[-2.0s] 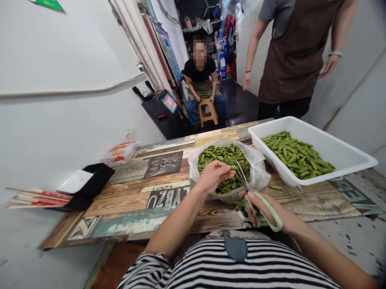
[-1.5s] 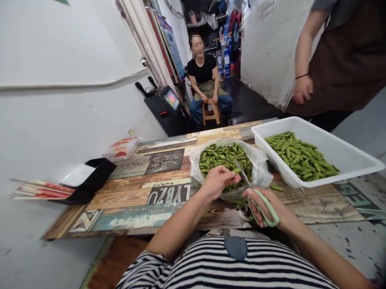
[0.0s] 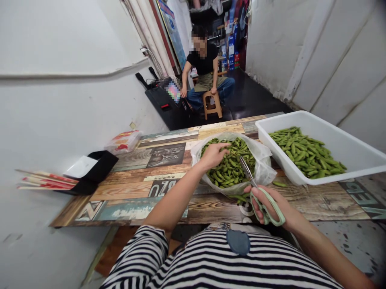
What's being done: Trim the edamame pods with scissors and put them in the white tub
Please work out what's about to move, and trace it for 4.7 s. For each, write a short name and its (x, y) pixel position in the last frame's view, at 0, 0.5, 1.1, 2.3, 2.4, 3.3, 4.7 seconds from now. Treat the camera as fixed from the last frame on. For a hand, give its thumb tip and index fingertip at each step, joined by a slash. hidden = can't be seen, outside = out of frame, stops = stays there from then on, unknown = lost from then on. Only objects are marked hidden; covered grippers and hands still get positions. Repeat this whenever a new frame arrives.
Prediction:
left hand: (226, 150)/(232, 146) (234, 165)/(235, 165) (240, 169)/(237, 170) (243, 164)/(241, 160) (244, 166)/(241, 163) (244, 161)/(242, 160) (241, 163)/(238, 166)
right hand: (249, 187)/(249, 196) (253, 188)/(252, 197) (246, 191)/(252, 202) (252, 188)/(247, 196) (250, 186)/(247, 196) (255, 184)/(247, 187) (245, 188)/(250, 198)

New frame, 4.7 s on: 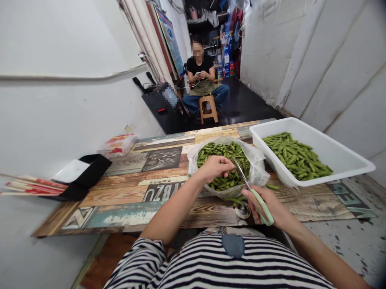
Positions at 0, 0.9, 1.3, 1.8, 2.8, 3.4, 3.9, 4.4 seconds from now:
scissors with pale green handles: (250, 190) (256, 192) (253, 193) (252, 193) (260, 190) (252, 197) (246, 202) (303, 252)
left hand: (237, 166)/(233, 169) (233, 162)/(234, 163) (234, 165)/(231, 164) (235, 163)/(231, 166) (232, 163)/(231, 161) unknown
right hand: (241, 190)/(245, 200) (249, 187)/(249, 196) (246, 191)/(246, 200) (246, 194)/(242, 199) (259, 190)/(248, 192) unknown

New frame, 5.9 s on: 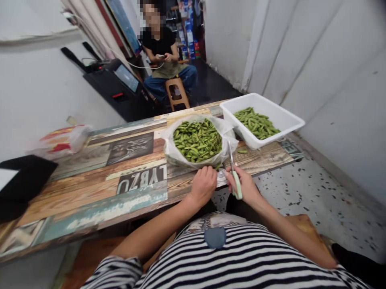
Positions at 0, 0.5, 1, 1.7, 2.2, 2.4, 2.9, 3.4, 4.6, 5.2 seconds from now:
scissors with pale green handles: (233, 171) (233, 172) (234, 170) (233, 169) (219, 158) (218, 159) (220, 162) (221, 163) (220, 166) (227, 160)
green edamame pod: hidden hidden (177, 124) (203, 135) (200, 138) (199, 139) hidden hidden hidden hidden
left hand: (215, 176)/(214, 176) (213, 174)/(213, 174) (187, 128)/(182, 132) (202, 135)/(201, 134) unknown
right hand: (226, 174)/(226, 172) (226, 177)/(226, 173) (226, 175)/(225, 173) (227, 169)/(222, 173) (211, 155)/(210, 165) (209, 156)/(210, 165) (213, 162)/(216, 170) (212, 164)/(218, 172) (215, 164)/(214, 172) (220, 160)/(219, 166)

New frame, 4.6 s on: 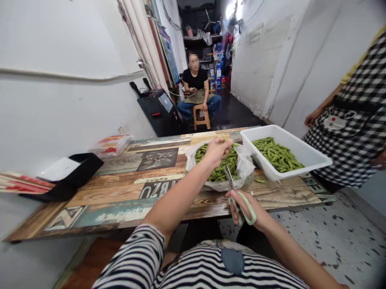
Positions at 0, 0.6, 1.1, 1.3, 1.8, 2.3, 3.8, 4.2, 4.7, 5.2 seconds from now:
scissors with pale green handles: (235, 193) (243, 188) (233, 185) (234, 184) (232, 186) (230, 187) (236, 192) (238, 186) (235, 185) (234, 183)
green edamame pod: hidden (225, 157) (216, 172) (217, 168) (220, 166) (219, 168) hidden hidden hidden hidden
left hand: (239, 142)/(232, 144) (225, 153)/(225, 158) (224, 164)/(223, 172) (221, 160)/(218, 165) (221, 159)/(218, 164) (217, 162)/(216, 164) (224, 172)/(223, 172) (227, 167)/(225, 170) (223, 162)/(222, 162) (225, 165)/(221, 165)
right hand: (230, 190)/(229, 198) (237, 186)/(234, 192) (225, 185)/(230, 194) (227, 183)/(227, 189) (227, 183)/(223, 190) (223, 184)/(223, 191) (229, 193)/(231, 202) (230, 187)/(229, 190) (231, 183)/(232, 192) (227, 182)/(229, 193)

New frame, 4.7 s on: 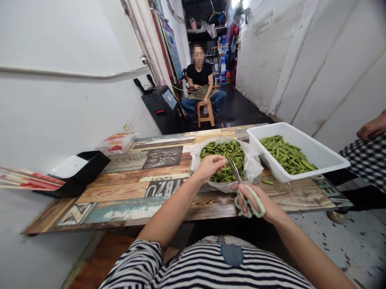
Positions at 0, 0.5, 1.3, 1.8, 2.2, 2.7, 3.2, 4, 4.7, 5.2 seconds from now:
green edamame pod: hidden hidden hidden hidden hidden hidden hidden (216, 163) (226, 164) (227, 167)
left hand: (229, 162)/(227, 162) (231, 165)/(227, 165) (219, 148)/(226, 142) (214, 159)/(215, 156) (230, 167)/(228, 173) (229, 164)/(224, 164) (223, 165)/(216, 166) (221, 169)/(221, 169) (230, 169)/(226, 171) (231, 168)/(228, 172)
right hand: (237, 184)/(239, 194) (233, 183)/(235, 194) (241, 189)/(238, 194) (241, 191)/(239, 199) (233, 188)/(237, 197) (237, 184)/(232, 193) (234, 184)/(233, 192) (236, 189)/(240, 202) (232, 190)/(234, 196) (235, 188)/(238, 195)

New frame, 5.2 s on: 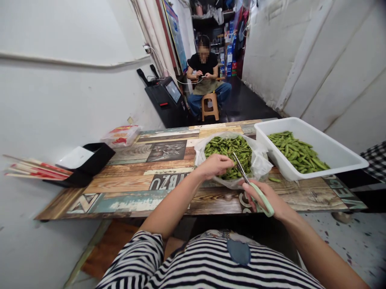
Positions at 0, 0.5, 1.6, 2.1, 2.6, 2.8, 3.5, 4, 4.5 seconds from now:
green edamame pod: hidden hidden hidden hidden hidden hidden hidden (233, 169) (229, 162)
left hand: (238, 165)/(234, 168) (236, 162)/(233, 163) (228, 160)/(228, 161) (236, 165)/(229, 169) (236, 163)/(232, 164) (237, 165)/(232, 166) (233, 164)/(232, 166) (238, 167)/(230, 173) (238, 161)/(228, 162)

